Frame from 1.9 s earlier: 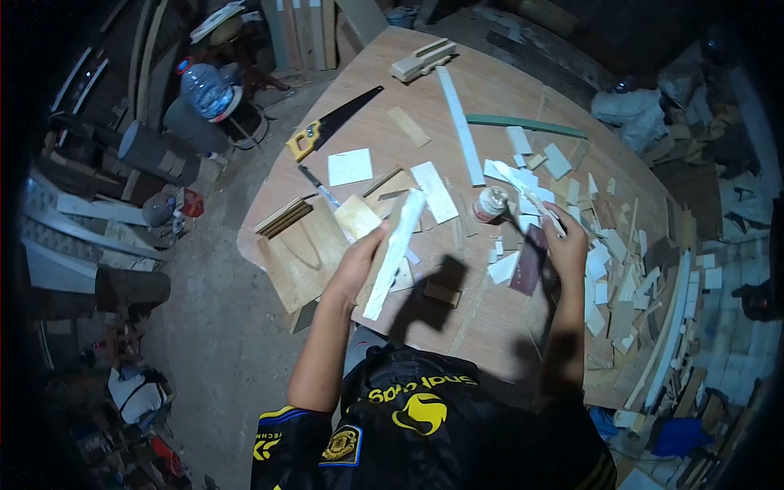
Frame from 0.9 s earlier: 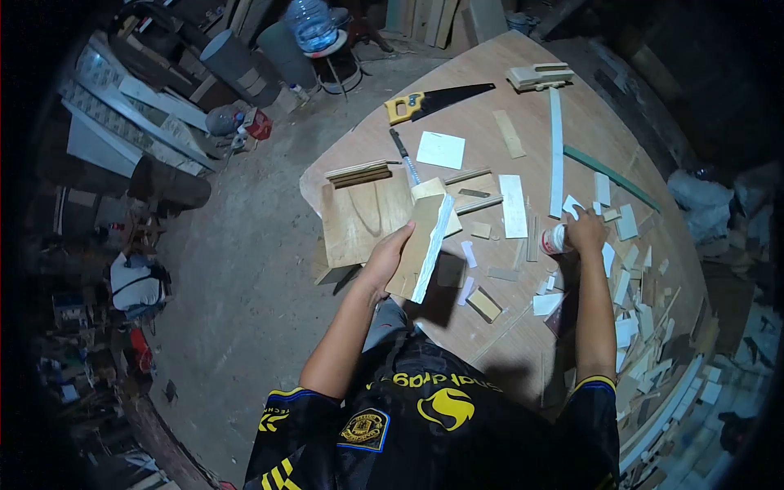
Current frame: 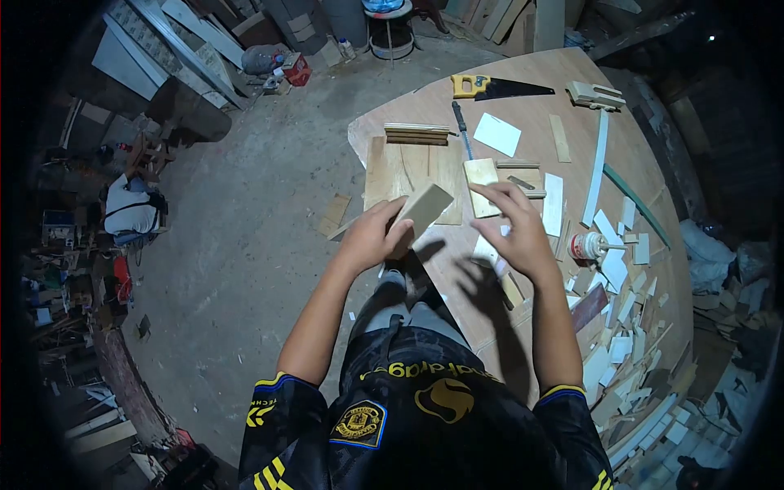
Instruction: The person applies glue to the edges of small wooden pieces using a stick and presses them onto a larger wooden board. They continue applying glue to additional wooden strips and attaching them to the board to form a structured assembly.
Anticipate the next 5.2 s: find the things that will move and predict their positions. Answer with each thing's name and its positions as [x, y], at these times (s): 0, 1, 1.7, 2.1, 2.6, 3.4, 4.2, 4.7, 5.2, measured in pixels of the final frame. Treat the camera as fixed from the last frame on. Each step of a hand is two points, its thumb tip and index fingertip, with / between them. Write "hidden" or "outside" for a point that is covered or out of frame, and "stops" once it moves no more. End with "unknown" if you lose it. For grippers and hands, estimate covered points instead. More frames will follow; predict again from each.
left hand: [409, 222]/[405, 203] [386, 210]/[385, 196] [382, 215]/[383, 207] stops
right hand: [479, 226]/[475, 191] [438, 210]/[439, 197] [441, 215]/[445, 200] [446, 219]/[448, 208] [448, 224]/[450, 216] stops

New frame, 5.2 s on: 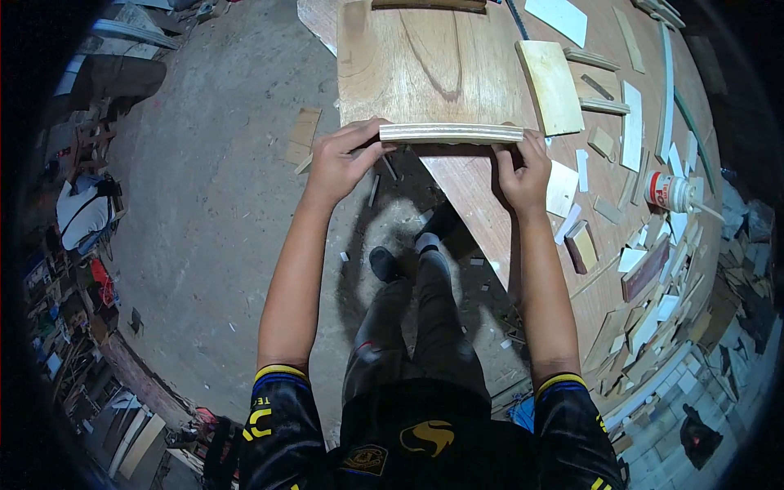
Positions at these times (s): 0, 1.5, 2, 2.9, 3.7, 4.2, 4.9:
left hand: [384, 145]/[386, 125] [363, 151]/[358, 126] [372, 153]/[365, 136] [362, 257]/[356, 238] [360, 65]/[363, 66] [435, 46]/[433, 51] [506, 40]/[500, 48]

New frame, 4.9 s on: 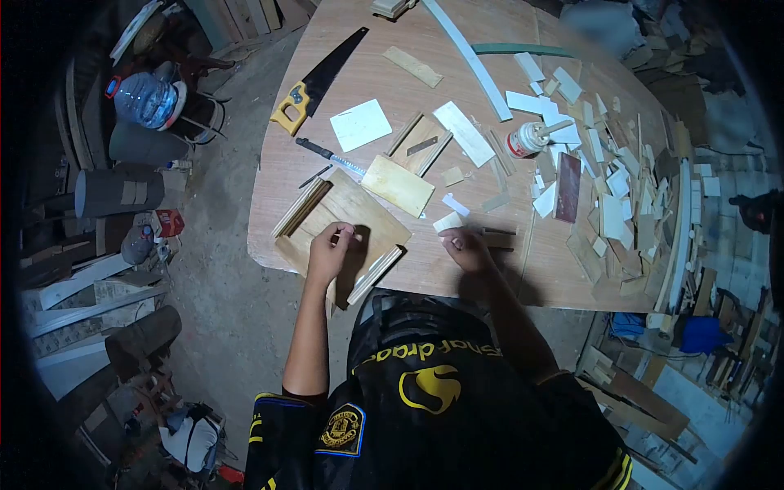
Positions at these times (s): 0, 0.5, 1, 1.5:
pale yellow wooden block: [398, 185] [398, 185] [364, 201] [324, 235]
left hand: [349, 229]/[352, 230] [325, 246]/[329, 245] [322, 243]/[324, 236] [326, 241]/[311, 230]
right hand: [446, 242]/[444, 233] [413, 215]/[420, 189] [386, 224]/[387, 215] [341, 261]/[338, 243]

